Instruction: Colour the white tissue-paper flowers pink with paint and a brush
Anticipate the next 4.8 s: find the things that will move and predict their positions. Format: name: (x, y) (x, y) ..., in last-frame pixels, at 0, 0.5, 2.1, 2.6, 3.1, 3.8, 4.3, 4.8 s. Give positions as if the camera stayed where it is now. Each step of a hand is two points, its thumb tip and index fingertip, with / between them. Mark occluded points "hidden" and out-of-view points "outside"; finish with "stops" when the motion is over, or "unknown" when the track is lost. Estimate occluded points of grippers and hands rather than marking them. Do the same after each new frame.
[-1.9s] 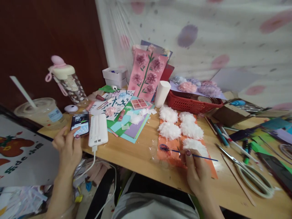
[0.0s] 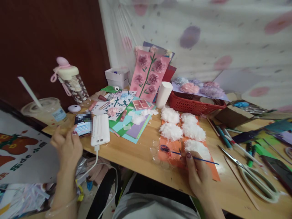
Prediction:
thin blue paintbrush: (193, 157) (192, 157) (192, 159) (194, 157) (191, 154) (187, 149) (197, 148) (198, 154)
left hand: (76, 132)/(74, 126) (76, 137)/(83, 128) unknown
right hand: (189, 154)/(183, 159) (187, 154)/(182, 158) (190, 155)/(184, 163) (189, 154)/(182, 159) (186, 152)/(180, 153) (180, 147)/(174, 147) (186, 148)/(181, 151) (190, 152)/(183, 153)

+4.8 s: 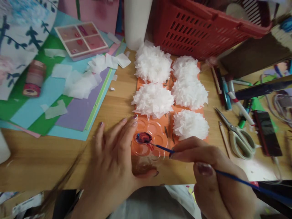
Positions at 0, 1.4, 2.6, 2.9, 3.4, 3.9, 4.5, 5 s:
thin blue paintbrush: (210, 169) (189, 157) (205, 165) (203, 164) (197, 162) (193, 160) (190, 177) (195, 179)
left hand: (150, 160)/(138, 123) (152, 160)/(137, 123) (155, 161)/(139, 122) (156, 162)/(138, 123) (156, 161)/(138, 122) (153, 158)/(139, 122) stops
right hand: (188, 156)/(174, 159) (173, 147)/(162, 149) (178, 154)/(169, 156) (174, 154)/(170, 152) unknown

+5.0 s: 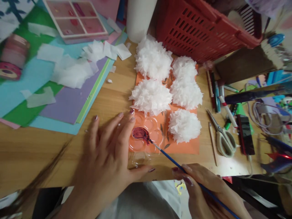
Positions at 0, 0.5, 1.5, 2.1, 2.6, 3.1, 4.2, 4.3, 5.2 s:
thin blue paintbrush: (188, 175) (181, 174) (183, 176) (186, 178) (196, 173) (196, 178) (198, 145) (198, 141) (192, 127)
right hand: (182, 172)/(183, 169) (176, 169)/(171, 171) (176, 172)/(174, 171) (182, 177)/(178, 179) (183, 169)/(188, 166) (188, 179)/(183, 174) (183, 141)/(174, 140) (184, 136)/(175, 137) (173, 127)/(166, 132)

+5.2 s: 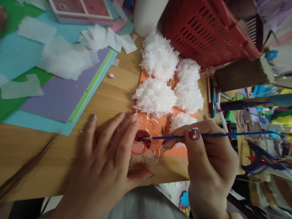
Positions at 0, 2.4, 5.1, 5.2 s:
thin blue paintbrush: (203, 136) hidden (211, 169) (214, 173)

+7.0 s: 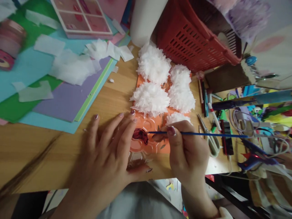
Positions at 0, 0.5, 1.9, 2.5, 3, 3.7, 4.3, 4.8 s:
thin blue paintbrush: (193, 134) (186, 150) hidden (188, 141) (192, 144) (197, 144) (192, 149) (196, 147)
left hand: (150, 158)/(136, 121) (147, 155)/(134, 121) (148, 157)/(136, 122) (146, 155)/(137, 120) (145, 154)/(141, 121) (148, 158)/(137, 120) stops

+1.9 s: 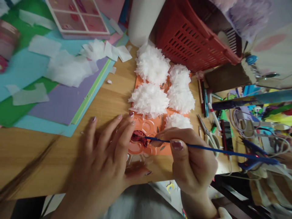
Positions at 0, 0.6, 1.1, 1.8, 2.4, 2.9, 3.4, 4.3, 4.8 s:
thin blue paintbrush: hidden (187, 143) (192, 147) (196, 147) (191, 151) (195, 149) (203, 147) (201, 164) (196, 159)

